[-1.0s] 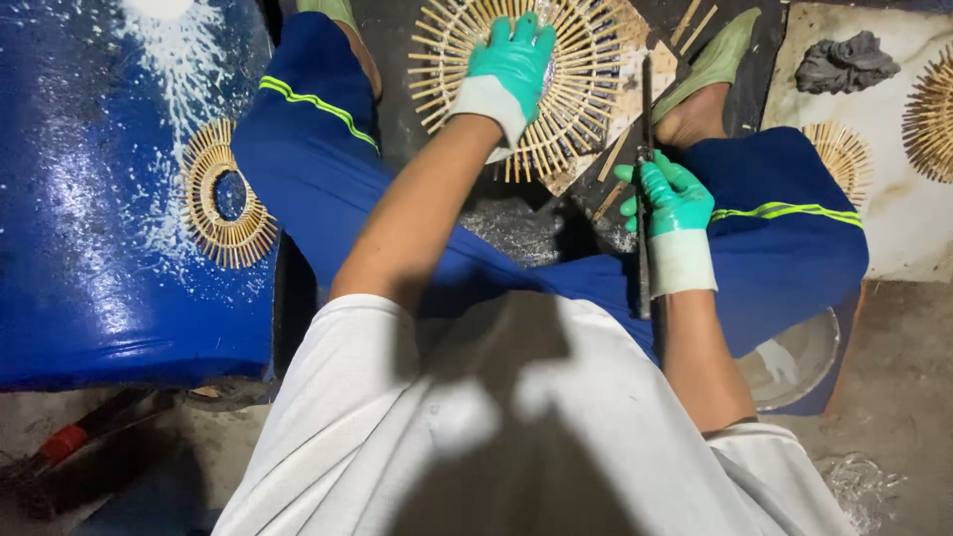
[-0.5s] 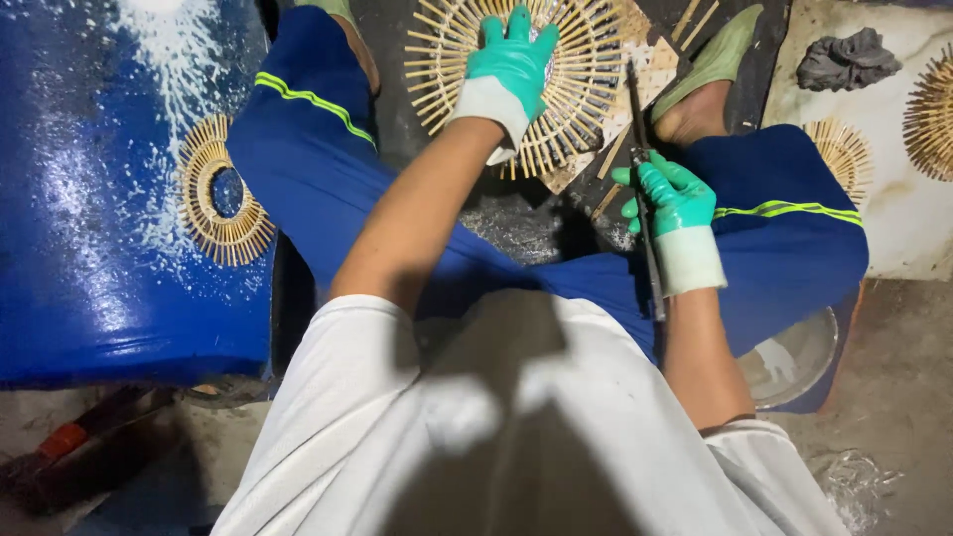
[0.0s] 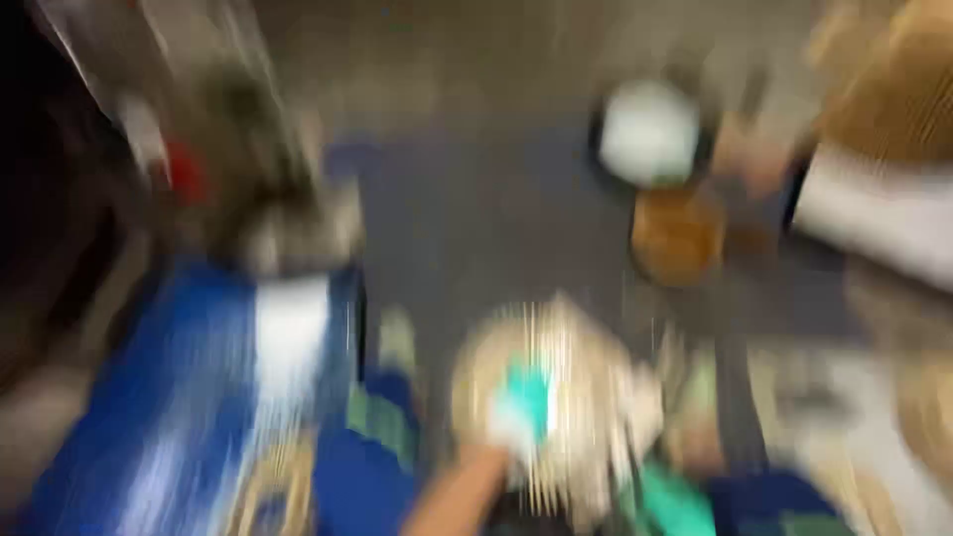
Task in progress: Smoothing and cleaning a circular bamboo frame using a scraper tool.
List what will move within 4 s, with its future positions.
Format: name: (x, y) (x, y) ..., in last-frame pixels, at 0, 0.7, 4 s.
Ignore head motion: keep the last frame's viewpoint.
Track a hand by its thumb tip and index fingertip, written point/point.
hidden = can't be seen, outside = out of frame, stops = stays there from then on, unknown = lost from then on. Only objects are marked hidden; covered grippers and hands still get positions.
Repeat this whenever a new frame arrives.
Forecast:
circular bamboo spoke frame: (530, 399) (515, 290) (515, 276)
left hand: (523, 244)/(530, 186) (531, 317)/(530, 256) (524, 298)/(539, 249)
right hand: (628, 351)/(621, 340) (619, 357)/(615, 347) (619, 333)/(614, 321)

